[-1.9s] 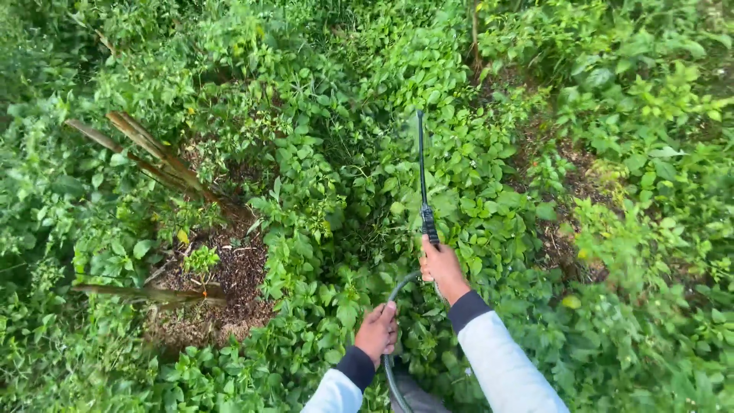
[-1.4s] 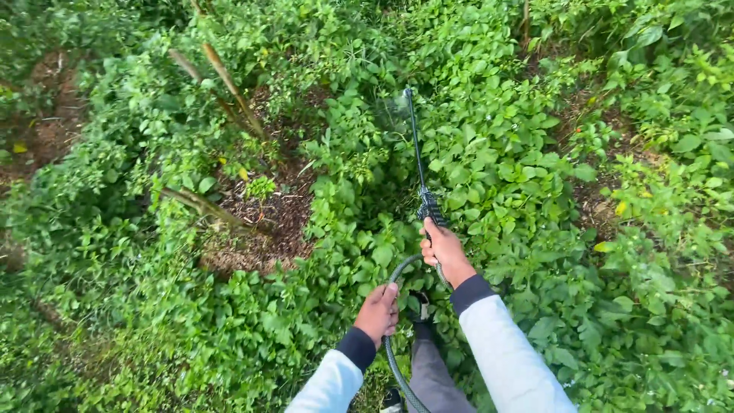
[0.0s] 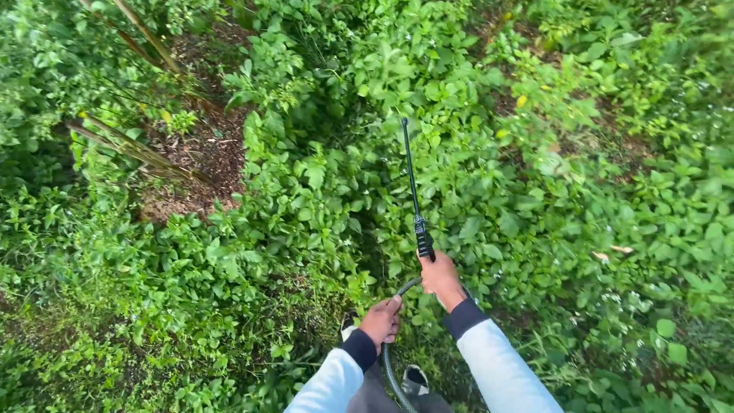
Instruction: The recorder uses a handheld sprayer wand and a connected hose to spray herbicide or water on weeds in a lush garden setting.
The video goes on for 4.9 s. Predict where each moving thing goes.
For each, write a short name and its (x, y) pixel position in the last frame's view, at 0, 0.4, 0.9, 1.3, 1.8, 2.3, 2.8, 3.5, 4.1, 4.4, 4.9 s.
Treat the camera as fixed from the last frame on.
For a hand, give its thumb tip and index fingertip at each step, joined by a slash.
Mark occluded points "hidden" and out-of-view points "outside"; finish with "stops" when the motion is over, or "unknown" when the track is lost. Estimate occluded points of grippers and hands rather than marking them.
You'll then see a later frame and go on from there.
black sprayer wand: (416, 210) (424, 270) (436, 304) (434, 334) (449, 339) (479, 343) (480, 387) (596, 409) (535, 304) (485, 268) (467, 253)
gray-green hose: (388, 324) (413, 379) (421, 408) outside outside outside outside outside (532, 360) (501, 329) (524, 314)
left hand: (397, 297)/(400, 309) (424, 348)/(427, 361) (440, 377)/(445, 392) (464, 387)/(468, 404) (467, 392)/(469, 409) (489, 406)/outside outside outside (555, 332)/(552, 350) (509, 300)/(509, 313) (511, 283)/(521, 295)
right hand: (418, 252)/(424, 263) (449, 315)/(446, 327) (465, 354)/(466, 366) (482, 381)/(487, 391) (489, 387)/(499, 401) (508, 399)/(509, 408) outside outside (589, 339)/(584, 342) (546, 293)/(534, 291) (526, 259)/(516, 262)

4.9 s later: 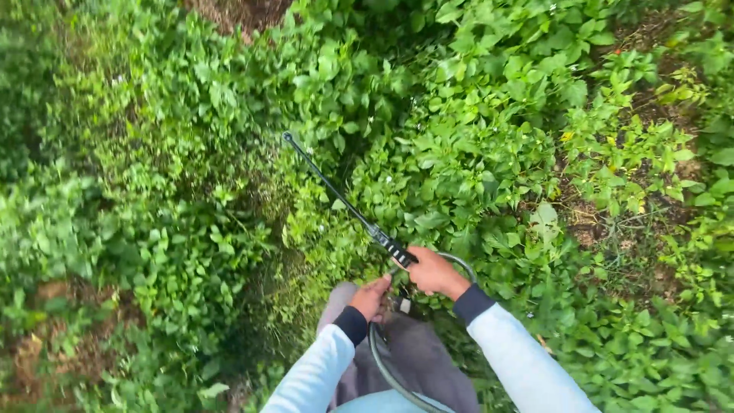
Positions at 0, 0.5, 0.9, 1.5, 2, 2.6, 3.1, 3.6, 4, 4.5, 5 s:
black sprayer wand: (366, 224) (325, 329) (334, 384) outside outside outside outside outside outside outside outside
gray-green hose: (373, 310) (378, 371) outside outside outside outside outside outside outside outside outside
left hand: (388, 280)/(387, 295) (373, 340)/(383, 350) outside outside outside outside outside outside outside outside outside
right hand: (408, 269)/(400, 265) (376, 331)/(372, 338) (379, 398)/(392, 403) outside outside outside outside outside outside outside outside

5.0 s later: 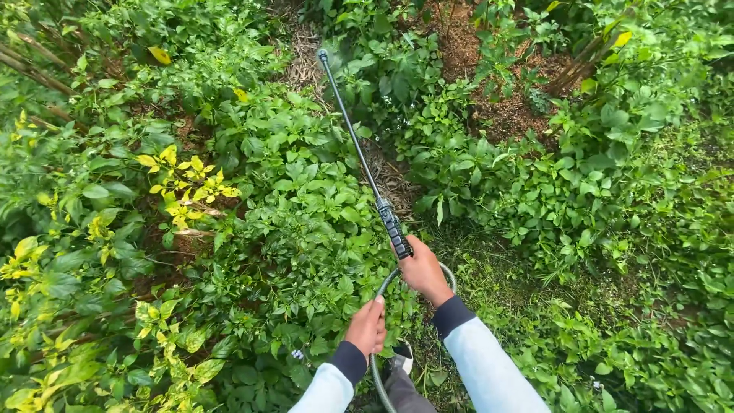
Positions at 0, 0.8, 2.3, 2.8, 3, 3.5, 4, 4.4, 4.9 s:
black sprayer wand: (378, 196) (374, 318) outside outside outside outside outside outside outside
gray-green hose: (373, 329) (344, 408) outside outside outside outside outside outside outside
left hand: (380, 299)/(381, 317) (367, 384)/(362, 400) outside outside outside outside outside outside outside
right hand: (396, 248)/(400, 249) (388, 370)/(391, 385) outside outside outside outside outside outside outside

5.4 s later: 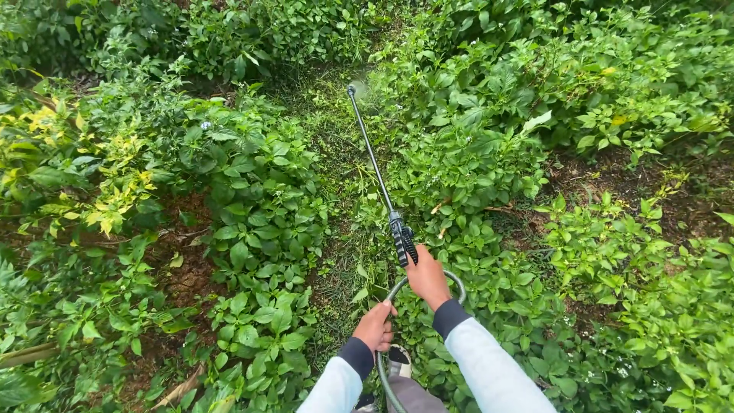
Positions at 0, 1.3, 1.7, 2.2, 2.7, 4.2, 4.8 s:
black sprayer wand: (390, 208) (417, 357) (431, 356) (443, 309) (414, 379) outside outside
gray-green hose: (380, 330) outside outside outside outside outside outside
left hand: (386, 303)/(392, 315) outside outside (415, 387)/(419, 405) outside outside outside
right hand: (406, 257)/(413, 255) outside outside (454, 367)/(458, 369) outside outside outside

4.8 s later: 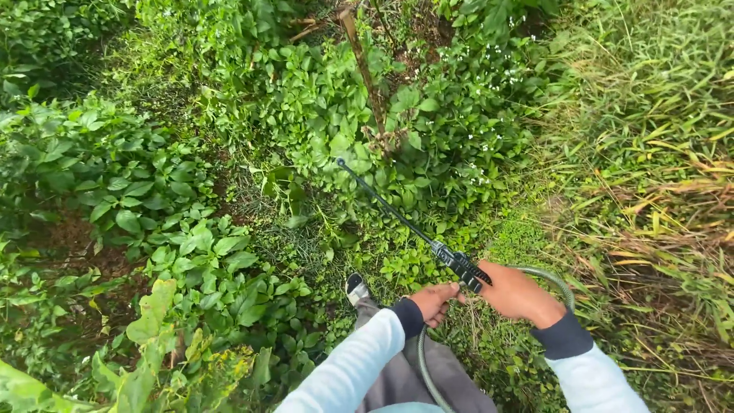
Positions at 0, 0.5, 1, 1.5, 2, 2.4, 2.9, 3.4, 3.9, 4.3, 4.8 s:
black sprayer wand: (431, 242) (389, 243) (390, 240) (515, 273) (550, 276) (558, 228) (494, 201) (490, 109) outside outside outside
gray-green hose: (428, 312) (397, 314) (394, 305) (493, 328) (499, 333) (479, 299) (422, 251) (399, 193) (454, 110) (503, 59) (519, 39)
left hand: (454, 283)/(462, 303) (415, 284)/(425, 300) (410, 276)/(421, 290) (533, 308)/(537, 330) (539, 322)/(536, 343) (516, 287)/(513, 307) (459, 247)/(452, 266) (425, 177)/(425, 194) (473, 91)/(477, 106) (521, 37)/(524, 53) (538, 15)/(539, 34)
right hand: (476, 282)/(479, 278) (428, 276)/(435, 275) (424, 268)/(434, 270) (571, 322)/(570, 325) (589, 333)/(595, 355) (571, 281)/(566, 294) (491, 245)/(484, 257) (470, 157)/(465, 175) (533, 48)/(526, 70) outside/(582, 6) outside

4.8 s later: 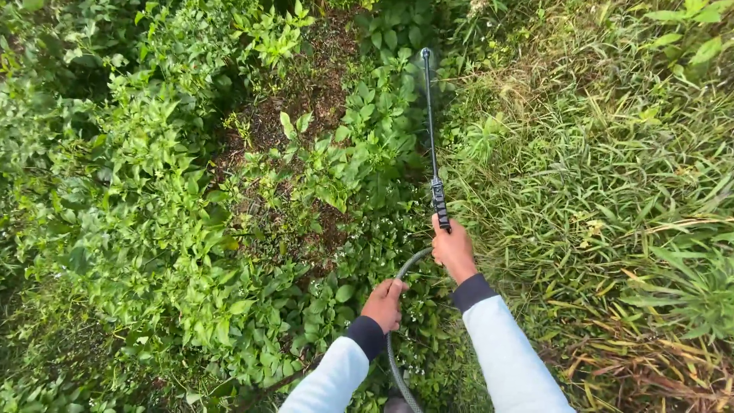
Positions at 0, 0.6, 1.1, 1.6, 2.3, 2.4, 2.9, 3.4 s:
black sprayer wand: (436, 173) (417, 203) (365, 270) (415, 241) (392, 342) (383, 369) outside outside
gray-green hose: (390, 306) (361, 337) (312, 385) (365, 361) outside outside outside outside
left hand: (398, 281)/(408, 290) (373, 312)/(383, 321) (329, 360)/(338, 371) (377, 336)/(388, 346) (344, 412)/outside outside outside outside
right hand: (433, 216)/(437, 232) (413, 248)/(416, 261) (364, 317)/(369, 333) (413, 289)/(422, 301) (381, 397)/(388, 411) outside outside outside

